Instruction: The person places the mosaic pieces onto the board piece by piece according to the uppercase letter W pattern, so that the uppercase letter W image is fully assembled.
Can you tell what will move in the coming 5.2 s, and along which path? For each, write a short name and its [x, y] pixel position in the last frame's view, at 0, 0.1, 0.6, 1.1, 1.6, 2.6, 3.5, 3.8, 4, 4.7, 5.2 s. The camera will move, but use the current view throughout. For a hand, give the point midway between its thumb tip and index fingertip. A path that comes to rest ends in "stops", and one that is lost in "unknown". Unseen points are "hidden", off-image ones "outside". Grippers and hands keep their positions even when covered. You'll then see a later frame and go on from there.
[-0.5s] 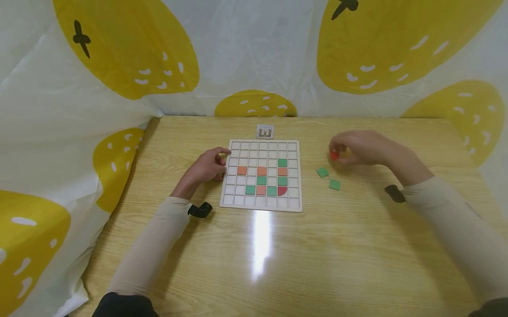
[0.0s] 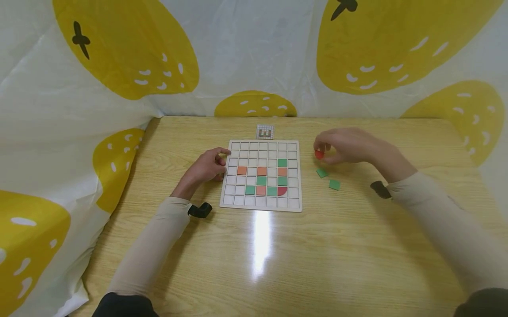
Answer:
red quarter-circle tile: [319, 154] [316, 155] [302, 157] [289, 160] [278, 163] [254, 175] [239, 189] stops
right hand: [328, 158] [325, 158] [308, 160] [296, 163] [283, 167] [259, 178] [245, 190] [245, 190] [246, 190] [251, 187] [266, 182]

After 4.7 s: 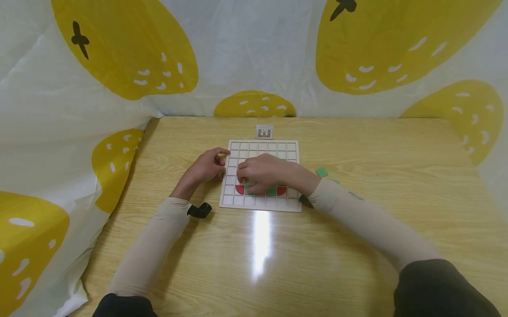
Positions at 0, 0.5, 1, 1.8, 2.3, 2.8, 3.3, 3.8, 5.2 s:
right hand: [250, 187] [265, 183] [282, 173] [313, 171] [329, 171] [330, 174] [328, 173] stops

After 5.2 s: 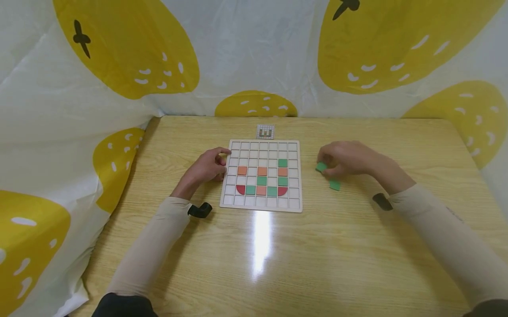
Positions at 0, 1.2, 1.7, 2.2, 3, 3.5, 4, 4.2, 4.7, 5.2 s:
green square tile: [321, 166] [306, 162] [299, 161] [288, 162] [273, 165] [265, 169] [255, 173] [251, 175] [244, 179] [241, 180]
right hand: [329, 170] [315, 164] [307, 163] [295, 163] [279, 167] [270, 170] [259, 175] [255, 177] [250, 179] [247, 181]

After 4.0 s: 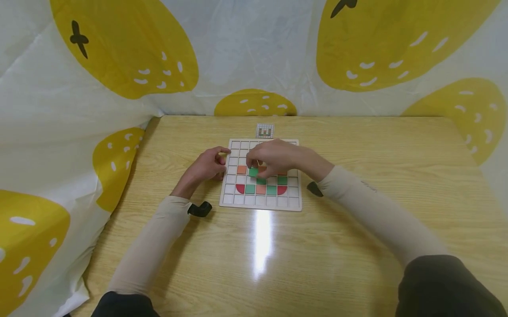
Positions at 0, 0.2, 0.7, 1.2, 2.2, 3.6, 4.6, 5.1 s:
green square tile: [254, 172] [250, 174] [244, 177] stops
right hand: [258, 174] [255, 176] [249, 178] [246, 180] [264, 173] [320, 170] [342, 184] [342, 185]

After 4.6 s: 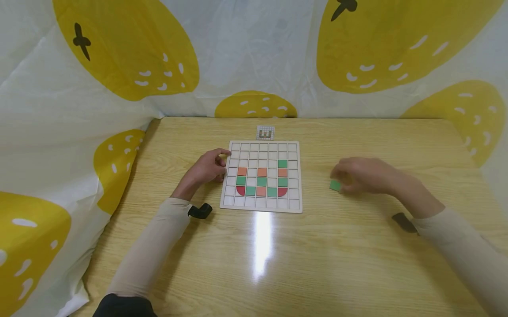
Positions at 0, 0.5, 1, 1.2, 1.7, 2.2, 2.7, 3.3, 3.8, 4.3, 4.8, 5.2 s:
green square tile: [335, 186] [335, 185] [334, 185] [334, 186] [332, 186] [332, 184] [331, 184] [330, 180] [327, 177] [320, 170] [310, 165] [299, 163]
right hand: [342, 185] [342, 186] [340, 187] [340, 187] [338, 187] [340, 187] [340, 186] [337, 183] [334, 179] [328, 173] [317, 167] [306, 164]

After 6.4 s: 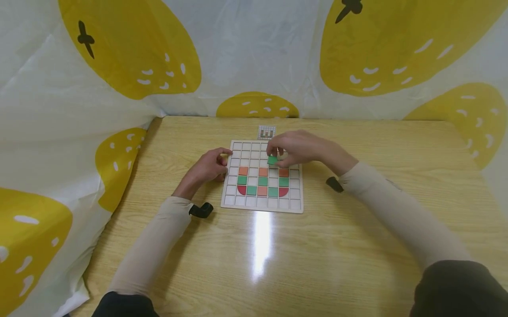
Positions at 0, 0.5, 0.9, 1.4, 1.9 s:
green square tile: [272, 160] [262, 160] [253, 160] [247, 161] [244, 162]
right hand: [278, 162] [267, 162] [258, 161] [252, 162] [250, 161]

